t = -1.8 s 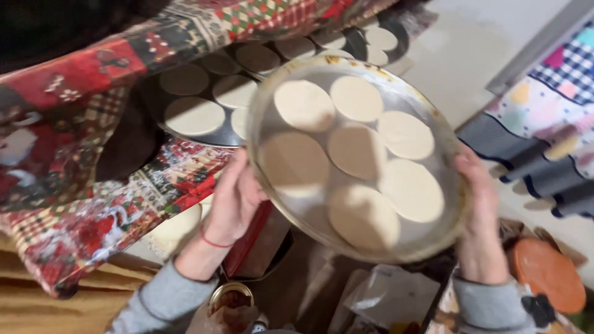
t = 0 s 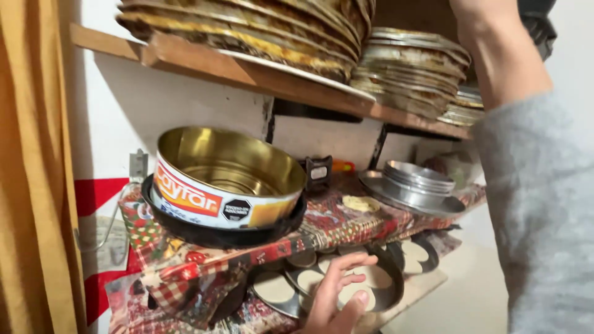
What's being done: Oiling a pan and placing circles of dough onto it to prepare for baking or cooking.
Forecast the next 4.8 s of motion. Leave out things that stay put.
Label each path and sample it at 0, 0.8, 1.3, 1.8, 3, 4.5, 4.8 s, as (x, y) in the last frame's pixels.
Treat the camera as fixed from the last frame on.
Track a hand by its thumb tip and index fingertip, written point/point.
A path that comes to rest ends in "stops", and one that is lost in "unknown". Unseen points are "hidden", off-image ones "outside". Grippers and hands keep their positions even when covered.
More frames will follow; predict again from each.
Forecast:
left hand: (363, 296)/(366, 258) (529, 323)/(549, 303) (483, 287)/(507, 318) outside outside outside outside

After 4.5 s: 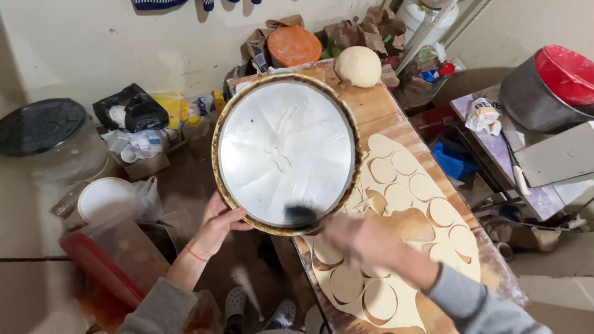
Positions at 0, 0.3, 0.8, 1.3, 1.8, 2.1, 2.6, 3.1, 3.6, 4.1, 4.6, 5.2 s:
round metal pan with browned rim: (287, 154) (300, 170) (321, 173) (316, 178) (273, 140) (286, 150) (299, 163) (275, 164) (269, 166) (223, 172) (246, 206) (292, 211)
black oil brush: (311, 218) (340, 139) (294, 185) (309, 138) (317, 196) (314, 178) (293, 213) (323, 223) (325, 161) (308, 89) (283, 75) (283, 75)
left hand: (243, 208)/(241, 180) (253, 222)/(252, 189) (265, 216)/(268, 191) (260, 225)/(262, 194) (242, 206)/(232, 178) (246, 213)/(241, 184) (251, 219)/(247, 184) (227, 224)/(224, 193) (232, 230)/(226, 202) (196, 226)/(188, 208) (201, 245)/(193, 238) (243, 237)/(239, 221)
right hand: (340, 247)/(338, 239) (361, 187)/(351, 168) (337, 221)/(322, 215) (338, 184)/(330, 180) (337, 203)/(337, 205) (339, 206)/(328, 198) (331, 231)/(323, 229) (368, 240)/(348, 239) (333, 182)/(336, 180) (310, 115)/(311, 102) (333, 128)/(329, 112) (412, 149)/(414, 145)

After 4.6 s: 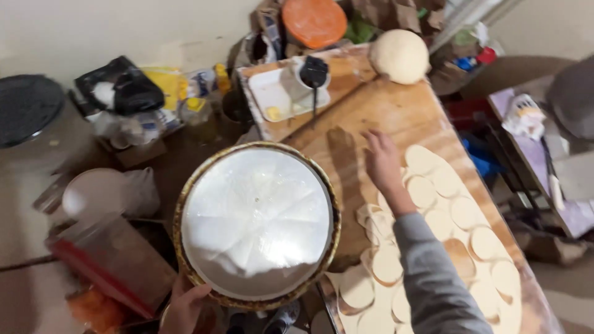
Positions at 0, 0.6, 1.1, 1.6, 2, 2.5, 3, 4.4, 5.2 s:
round metal pan with browned rim: (257, 225) (308, 235) (308, 225) (302, 225) (317, 221) (333, 213) stops
dough circle: (420, 159) (420, 159) (420, 159) (420, 159) (420, 159) (420, 167) (421, 174) (345, 213) (333, 212)
left hand: (207, 277)/(198, 261) (254, 272)/(249, 246) (258, 255)/(256, 236) (256, 252)/(248, 235) (277, 241)/(260, 230) (430, 178)/(443, 170) (415, 173)/(421, 169) (304, 239)/(307, 228) (325, 235)/(327, 225)
right hand: (366, 151)/(364, 133) (452, 174)/(455, 169) (435, 160)/(439, 159) (435, 164)/(440, 161) (439, 162)/(437, 162) (440, 166)/(439, 168) (454, 173)/(457, 173) (352, 218)/(346, 205) (379, 199)/(375, 189)

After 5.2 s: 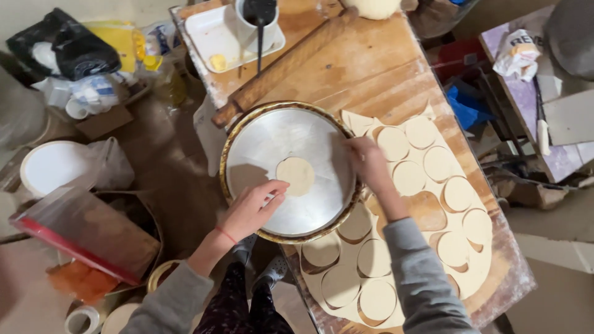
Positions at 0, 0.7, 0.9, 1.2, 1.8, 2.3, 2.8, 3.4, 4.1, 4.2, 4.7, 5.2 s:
dough circle: (420, 132) (420, 132) (420, 132) (420, 132) (428, 141) (421, 127) (428, 128) (365, 169) (313, 205) (317, 203) (315, 211) (315, 211)
left hand: (284, 196)/(287, 185) (423, 141)/(436, 138) (439, 131)/(456, 123) (427, 118)/(433, 117) (409, 115)/(413, 115) (403, 108)/(408, 104) (396, 108)/(398, 106) (364, 127)/(373, 109) (295, 199)/(300, 189) (309, 200)/(314, 192) (389, 172)/(394, 167) (395, 161)/(401, 160)
right hand: (350, 153)/(346, 143) (448, 146)/(454, 144) (456, 144)/(459, 142) (454, 141)/(456, 140) (469, 151)/(471, 149) (434, 126)/(440, 128) (451, 125)/(453, 125) (380, 184)/(376, 171) (324, 198)/(323, 188) (337, 192)/(334, 180) (430, 164)/(433, 160) (432, 152)/(438, 152)

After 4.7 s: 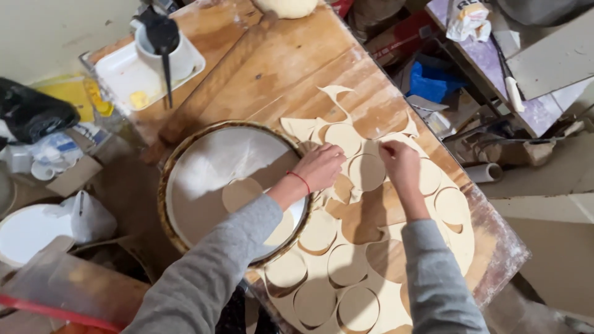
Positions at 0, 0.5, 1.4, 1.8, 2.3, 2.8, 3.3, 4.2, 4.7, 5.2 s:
dough circle: (343, 139) (343, 139) (343, 139) (341, 136) (287, 200) (286, 189) (287, 183) stops
left hand: (339, 169)/(344, 163) (346, 154)/(353, 152) (313, 131)/(317, 128) (307, 131)/(309, 127) (242, 174)/(245, 166) (283, 172)/(286, 168) (391, 164)/(398, 158) (383, 156)/(387, 153) (377, 154)/(380, 141) (377, 153)/(382, 143)
right hand: (381, 149)/(383, 144) (382, 134)/(388, 133) (349, 123)/(351, 121) (343, 126)/(352, 114) (288, 198)/(276, 198) (336, 157)/(330, 148) (424, 151)/(429, 143) (433, 149)/(437, 147) (420, 139)/(418, 132) (400, 142)/(405, 135)

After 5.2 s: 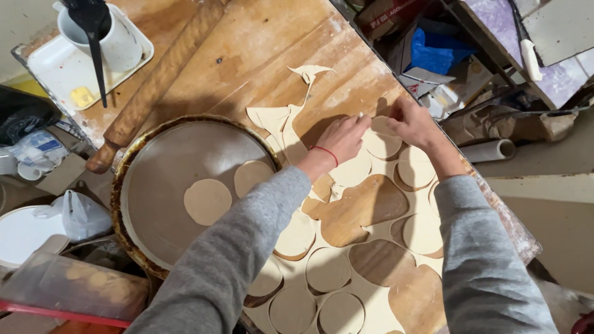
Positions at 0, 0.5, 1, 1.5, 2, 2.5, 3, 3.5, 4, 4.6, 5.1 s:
dough circle: (382, 137) (400, 64) (214, 226) (221, 244) (207, 239) (192, 235) stops
dough circle: (351, 168) (351, 168) (351, 168) (351, 168) (351, 168) (351, 168) (349, 164) (346, 161) (344, 158) (355, 164) (270, 163)
left hand: (360, 138)/(364, 126) (355, 140)/(358, 130) (293, 304)/(298, 290) outside/(234, 322) (228, 327)/(232, 311) (229, 247)/(233, 233) (360, 171)/(366, 163) (360, 167)/(366, 161) (327, 169)/(330, 166) (317, 159)/(322, 151) (329, 199)/(325, 188)
right hand: (387, 123)/(393, 114) (391, 74)/(399, 65) (210, 237)/(205, 228) (210, 244)/(205, 246) (188, 240)/(180, 237) (318, 124)/(319, 116) (364, 134)/(369, 124) (374, 166)/(371, 147) (370, 152)/(373, 147) (362, 155)/(363, 139) (280, 153)/(268, 140)

